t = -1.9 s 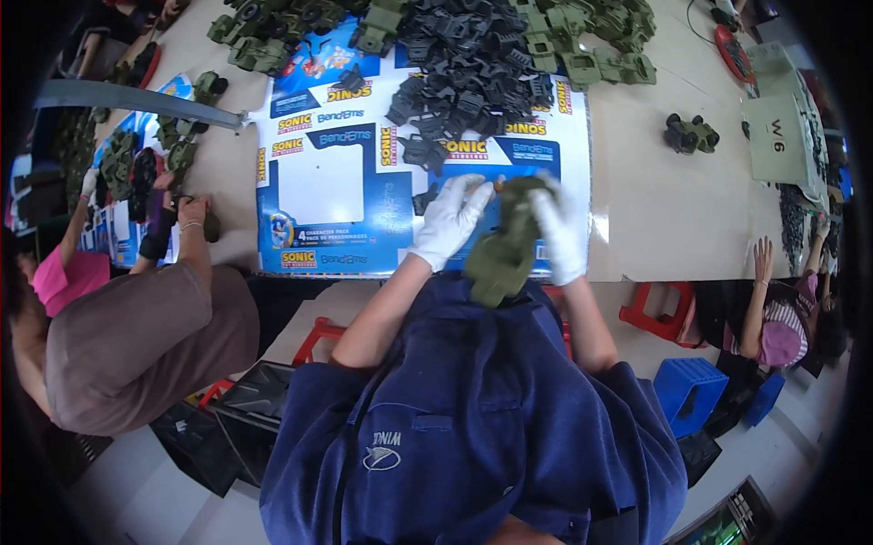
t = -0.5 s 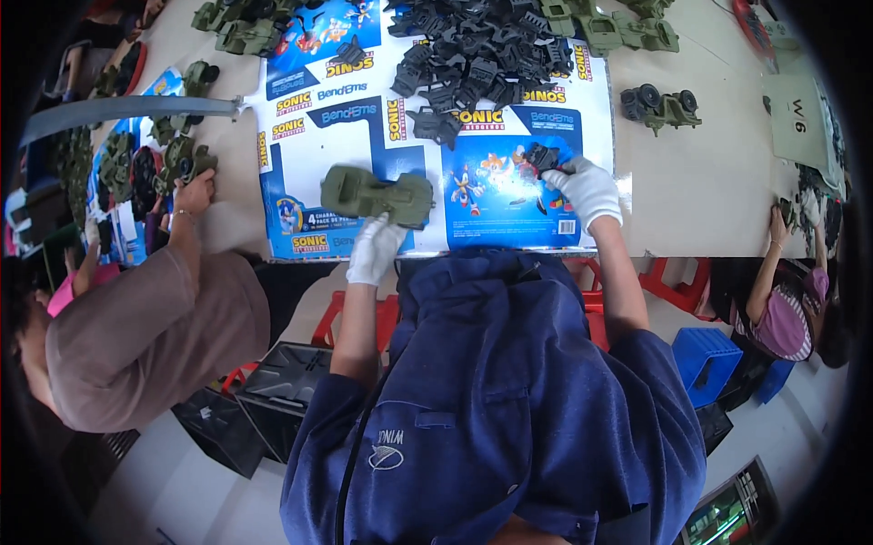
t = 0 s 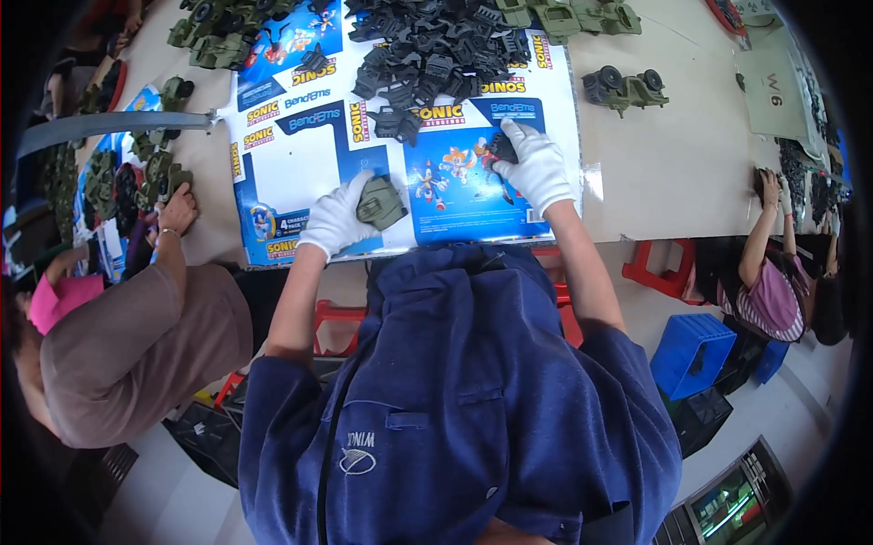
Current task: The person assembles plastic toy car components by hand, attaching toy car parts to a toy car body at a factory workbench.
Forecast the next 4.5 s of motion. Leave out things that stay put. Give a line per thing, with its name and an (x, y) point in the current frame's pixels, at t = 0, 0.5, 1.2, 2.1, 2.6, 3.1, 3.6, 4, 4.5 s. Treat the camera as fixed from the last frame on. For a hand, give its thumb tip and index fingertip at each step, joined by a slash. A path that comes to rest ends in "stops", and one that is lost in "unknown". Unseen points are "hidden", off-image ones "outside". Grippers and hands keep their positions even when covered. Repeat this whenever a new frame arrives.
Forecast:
green toy car: (378, 206) (378, 222) (456, 227) (431, 245) (452, 255) (438, 262) (516, 160) (680, 107) (680, 107)
green toy car: hidden hidden (220, 154) (220, 154) (220, 154) (220, 154) (220, 154) (241, 142) (366, 208)
black plastic grille part: (503, 147) (501, 163) (490, 154) (485, 160) (462, 140) (458, 168) hidden hidden hidden
left hand: (375, 230)/(366, 174) (398, 221)/(377, 176) (459, 230)/(449, 171) (464, 226)/(455, 178) (460, 191)/(439, 120) (447, 172)/(455, 161) (377, 126)/(361, 124) (260, 170)/(235, 156) (357, 193)/(355, 152)
right hand: (503, 159)/(512, 119) (517, 153)/(500, 127) (512, 171)/(481, 146) (503, 182)/(484, 143) (476, 214)/(471, 117) (457, 205)/(473, 151) (572, 129)/(572, 122) (508, 133)/(521, 109) (410, 124)/(408, 86)

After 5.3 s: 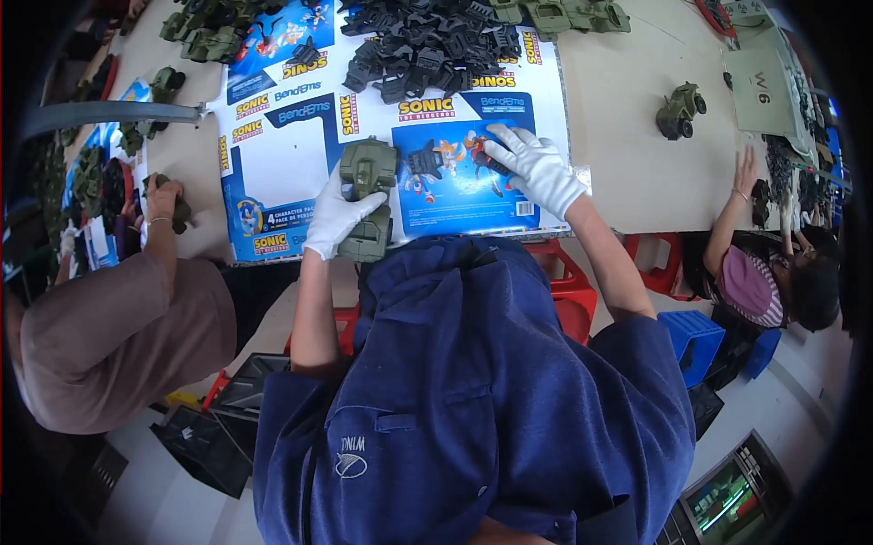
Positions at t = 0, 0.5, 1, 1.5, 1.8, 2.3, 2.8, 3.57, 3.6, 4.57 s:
green toy car: (366, 199) (384, 198) (413, 213) (416, 217) (438, 195) (439, 226) (495, 177) (701, 121) stops
green toy car: hidden hidden hidden hidden hidden hidden hidden (244, 42) (251, 46) (384, 182)
black plastic grille part: (492, 155) (484, 151) (463, 135) (464, 144) (457, 116) (447, 150) hidden hidden hidden hidden
black plastic grille part: (426, 161) (426, 161) (426, 161) (426, 161) (426, 161) (426, 161) (426, 161) (437, 164) (438, 164) (486, 161)
left hand: (382, 194)/(358, 155) (404, 195)/(375, 150) (429, 207)/(423, 155) (434, 211)/(429, 166) (456, 186)/(433, 144) (431, 163)/(432, 142) (427, 153)/(422, 140) (279, 49)/(251, 33) (291, 55)/(261, 37) (404, 182)/(378, 140)
right hand: (516, 184)/(493, 142) (497, 167)/(492, 138) (484, 146)/(462, 121) (486, 158)/(459, 129) (458, 186)/(456, 106) (439, 202)/(456, 137) (534, 134)/(535, 126) (457, 181)/(442, 166) (459, 176)/(444, 164) (494, 181)/(488, 162)

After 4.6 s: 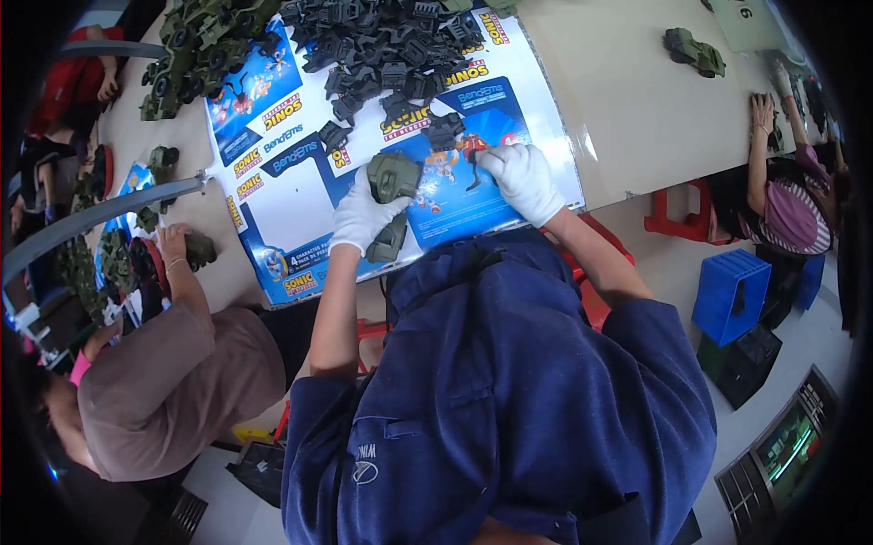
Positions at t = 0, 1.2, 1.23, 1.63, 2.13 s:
green toy car: (389, 204) (433, 230) (433, 231) (434, 233) (432, 242)
black plastic grille part: (480, 158) (456, 140) (455, 141) (457, 150) (411, 155)
left hand: (407, 200)/(372, 165) (454, 220)/(426, 181) (455, 219)/(425, 180) (457, 217)/(427, 182) (407, 207)/(403, 143)
right hand: (495, 176)/(483, 158) (476, 155)/(448, 127) (477, 156)/(448, 128) (482, 163)/(453, 131) (447, 228)/(421, 134)

